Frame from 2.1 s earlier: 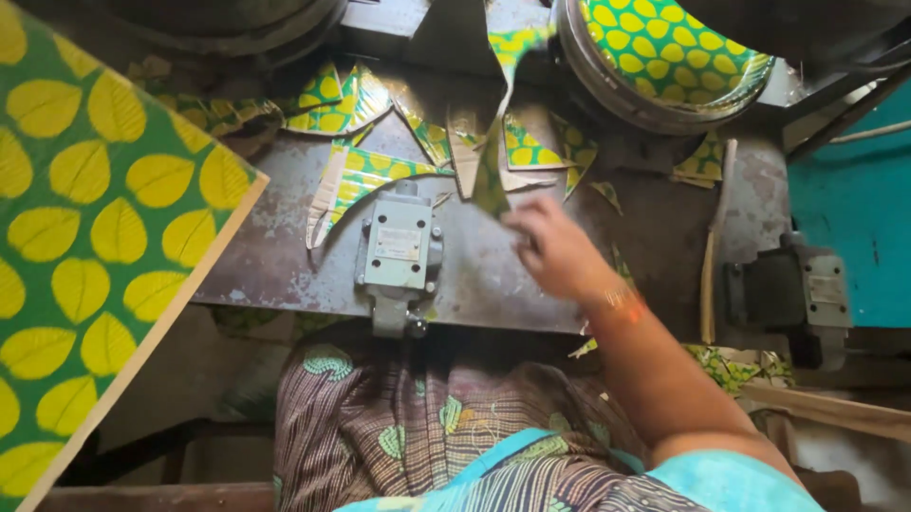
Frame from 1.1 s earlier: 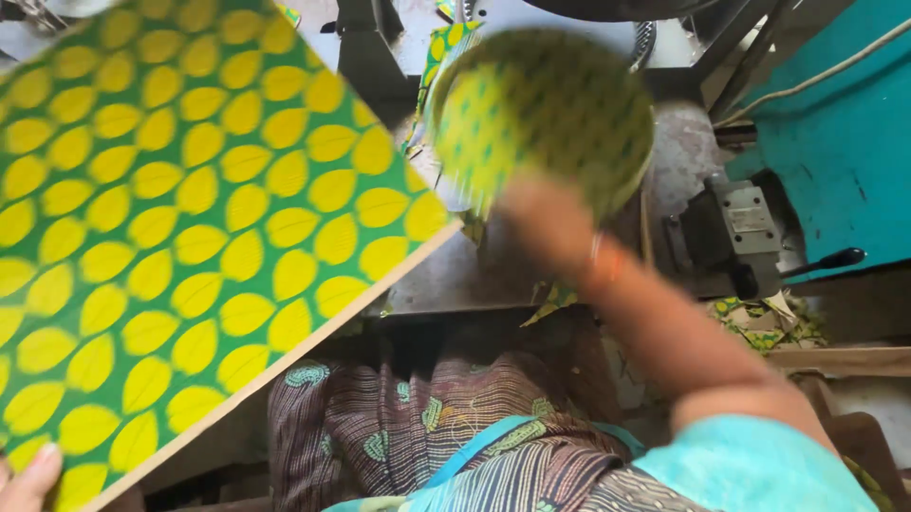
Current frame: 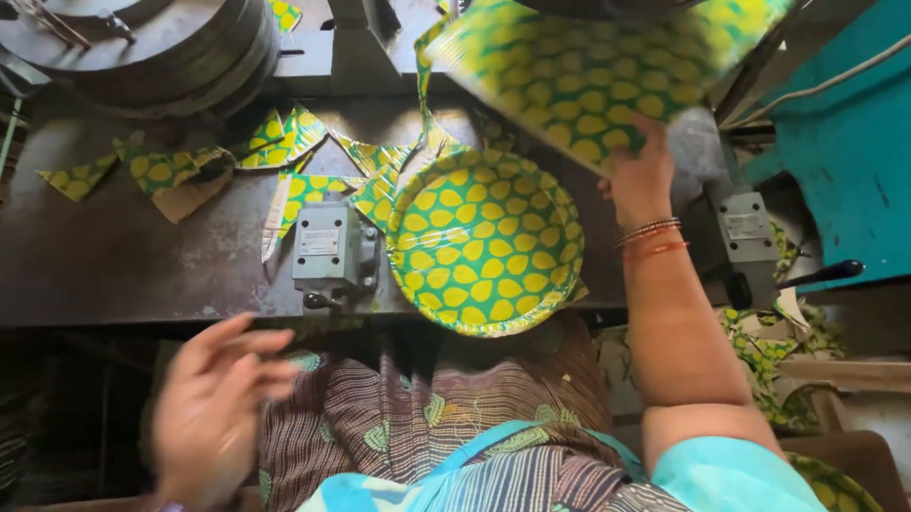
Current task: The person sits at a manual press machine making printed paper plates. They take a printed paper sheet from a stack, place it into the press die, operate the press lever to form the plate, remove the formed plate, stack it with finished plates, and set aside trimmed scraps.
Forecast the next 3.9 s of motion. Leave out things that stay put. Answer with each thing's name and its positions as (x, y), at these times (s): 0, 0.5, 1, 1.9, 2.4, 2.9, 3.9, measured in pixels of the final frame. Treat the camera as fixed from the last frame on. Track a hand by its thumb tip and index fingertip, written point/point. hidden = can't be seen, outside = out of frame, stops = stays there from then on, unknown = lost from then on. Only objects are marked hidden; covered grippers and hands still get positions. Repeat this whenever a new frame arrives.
leaf-print paper sheet: (605, 64) (602, 34) (579, 34) (550, 54) stops
black press lever: (826, 273) (826, 273) (826, 273) (793, 268) (769, 281) (764, 280) (761, 274)
left hand: (244, 361)/(244, 320) (315, 437)/(287, 412) (333, 439)/(306, 413) (324, 421)/(298, 391) stops
right hand: (614, 148)/(633, 119) (723, 72)/(734, 51) (697, 64)/(706, 40) (872, 230)/(848, 224) (855, 260)/(838, 259) (848, 250)/(831, 250) (861, 244)/(840, 243)

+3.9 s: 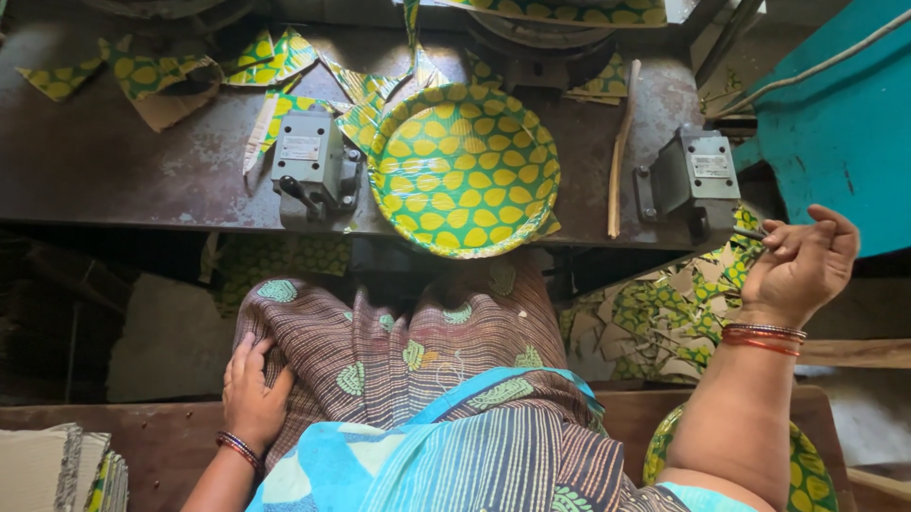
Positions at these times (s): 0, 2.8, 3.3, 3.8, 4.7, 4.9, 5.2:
black press lever: (295, 192) hidden hidden hidden (325, 37) (319, 37) hidden
bunch of leaf-print sheets with brown backs: (37, 472) (9, 379) outside outside outside (36, 60) (28, 63)
left hand: (291, 368)/(269, 339) (25, 422)/(5, 464) outside (11, 424)/(2, 406) (61, 152)/(62, 112) (166, 163)/(169, 129) (200, 123)/(176, 90)

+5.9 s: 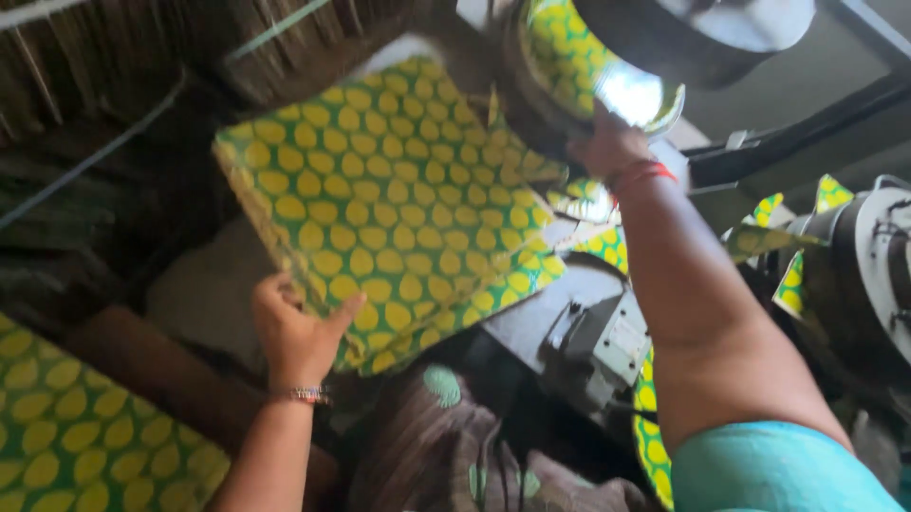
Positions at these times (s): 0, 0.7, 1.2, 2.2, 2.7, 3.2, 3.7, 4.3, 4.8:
black press lever: hidden (627, 414) (627, 414) (627, 414) (627, 414) (627, 414) (616, 415) (684, 490) (662, 434)
bunch of leaf-print sheets with brown backs: (384, 210) (387, 230) stops
leaf-print paper plate: (591, 64) (765, 330) (701, 356) (661, 434) stops
leaf-print paper sheet: hidden (343, 189) (334, 187) (623, 147) (624, 121) (628, 131) (619, 128) (619, 128) hidden
left hand: (363, 299)/(292, 276) (303, 267)/(270, 248) (305, 269)/(273, 233) (413, 433)/(416, 419) (359, 478)/(367, 457) (360, 475)/(367, 457) (364, 458)/(369, 437) (370, 453)/(369, 436) (340, 454)/(343, 442)
right hand: (573, 141)/(593, 100) (799, 451)/(791, 422) (636, 403)/(640, 383) (672, 231)/(672, 230) (657, 184)/(664, 177) (654, 189)/(669, 166) (640, 391)/(618, 380) (601, 418)/(578, 404) (637, 346)/(615, 326)

